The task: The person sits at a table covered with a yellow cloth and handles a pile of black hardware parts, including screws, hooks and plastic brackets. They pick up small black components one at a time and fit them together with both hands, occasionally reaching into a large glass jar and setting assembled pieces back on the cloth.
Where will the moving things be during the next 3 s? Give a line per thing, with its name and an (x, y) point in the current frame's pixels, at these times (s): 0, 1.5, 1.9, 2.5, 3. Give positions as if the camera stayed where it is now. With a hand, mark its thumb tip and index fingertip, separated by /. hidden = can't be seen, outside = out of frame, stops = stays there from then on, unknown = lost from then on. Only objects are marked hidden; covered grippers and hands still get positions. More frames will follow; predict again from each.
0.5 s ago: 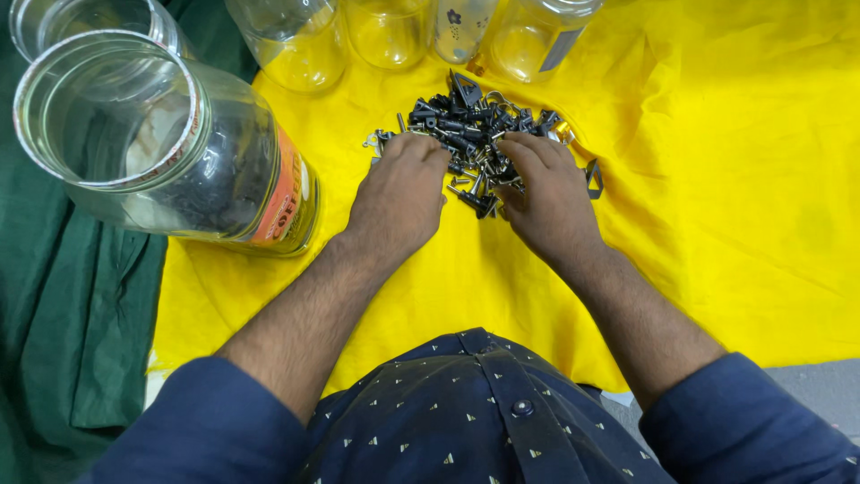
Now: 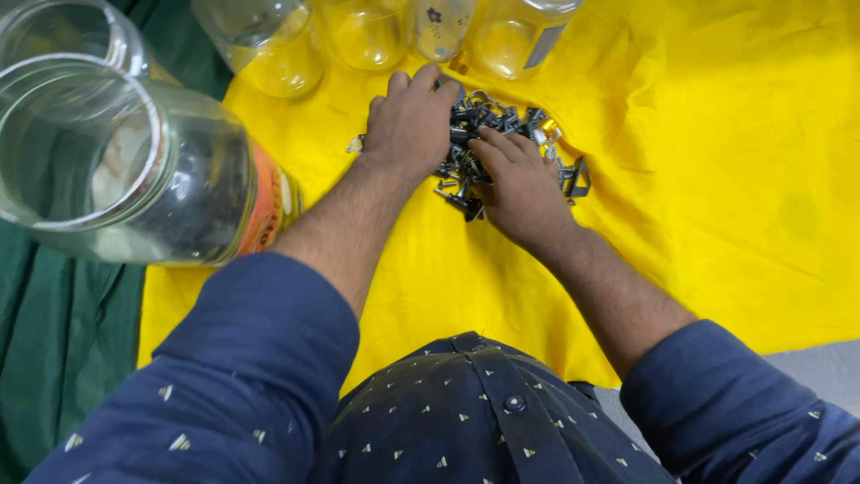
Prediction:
black plastic bracket: (453, 90) (473, 146) (465, 158) (456, 151) (468, 165)
left hand: (438, 119)/(451, 95) (477, 167)/(467, 126) (469, 169)/(473, 146) (478, 168)/(462, 149) (465, 180)/(476, 132)
right hand: (479, 194)/(474, 145) (495, 160)/(495, 144) (490, 161)/(494, 152) (488, 163)/(484, 159) (475, 177)/(484, 158)

